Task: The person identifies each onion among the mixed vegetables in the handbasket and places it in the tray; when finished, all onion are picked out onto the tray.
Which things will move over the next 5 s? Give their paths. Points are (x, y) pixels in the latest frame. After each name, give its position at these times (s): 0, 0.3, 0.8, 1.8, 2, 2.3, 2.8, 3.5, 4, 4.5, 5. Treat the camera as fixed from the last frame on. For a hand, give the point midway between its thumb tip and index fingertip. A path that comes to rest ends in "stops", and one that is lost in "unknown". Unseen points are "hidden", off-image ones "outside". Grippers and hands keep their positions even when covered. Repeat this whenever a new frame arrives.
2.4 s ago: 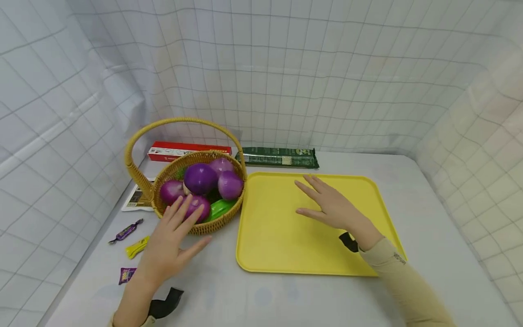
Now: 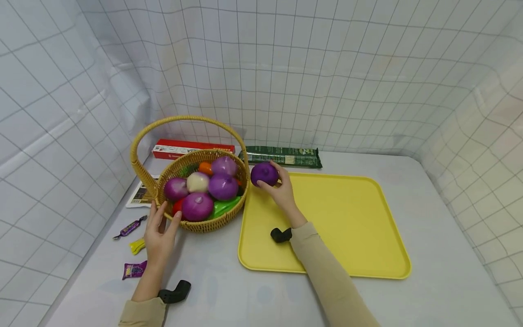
violet onion: (223, 186) (223, 186) (223, 186) (222, 185) (221, 186) (222, 188) (250, 181) (314, 174) (316, 177) stops
right hand: (257, 171) (255, 176) (256, 175) (210, 182) (209, 185) (210, 188) (242, 184) (302, 171) (305, 174) (305, 174) (269, 169)

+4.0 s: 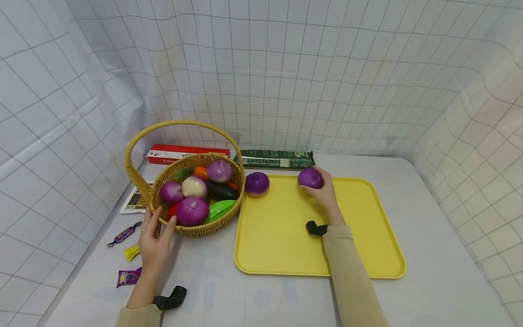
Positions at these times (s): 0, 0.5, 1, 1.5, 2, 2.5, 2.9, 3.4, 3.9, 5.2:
magenta onion: (192, 211) (192, 211) (192, 211) (192, 211) (191, 211) (213, 205) (254, 191) (326, 175) (351, 181) (360, 187)
right hand: (299, 176) (299, 176) (263, 171) (189, 202) (171, 210) (200, 205) (243, 193) (317, 174) (342, 178) (312, 161)

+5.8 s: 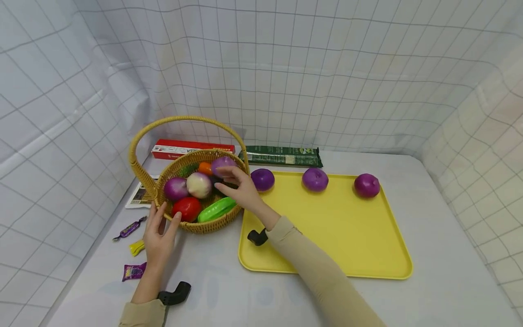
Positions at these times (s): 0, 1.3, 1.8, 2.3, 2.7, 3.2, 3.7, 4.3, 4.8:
white onion with purple tinge: (199, 185) (204, 179) (254, 199) (256, 229) (253, 242) stops
right hand: (210, 177) (201, 179) (251, 195) (251, 222) (249, 235) (235, 196) (201, 164) (202, 165) (203, 171)

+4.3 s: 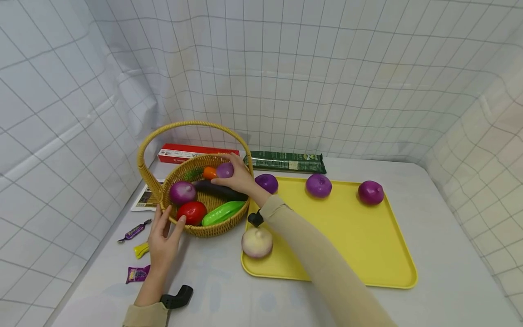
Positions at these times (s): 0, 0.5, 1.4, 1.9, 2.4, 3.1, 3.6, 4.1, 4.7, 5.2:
light purple onion: (225, 171) (220, 176) (299, 215) (321, 239) (318, 240) stops
right hand: (208, 168) (208, 175) (283, 217) (306, 240) (304, 239) (211, 170) (168, 178) (169, 184) (168, 192) (170, 193)

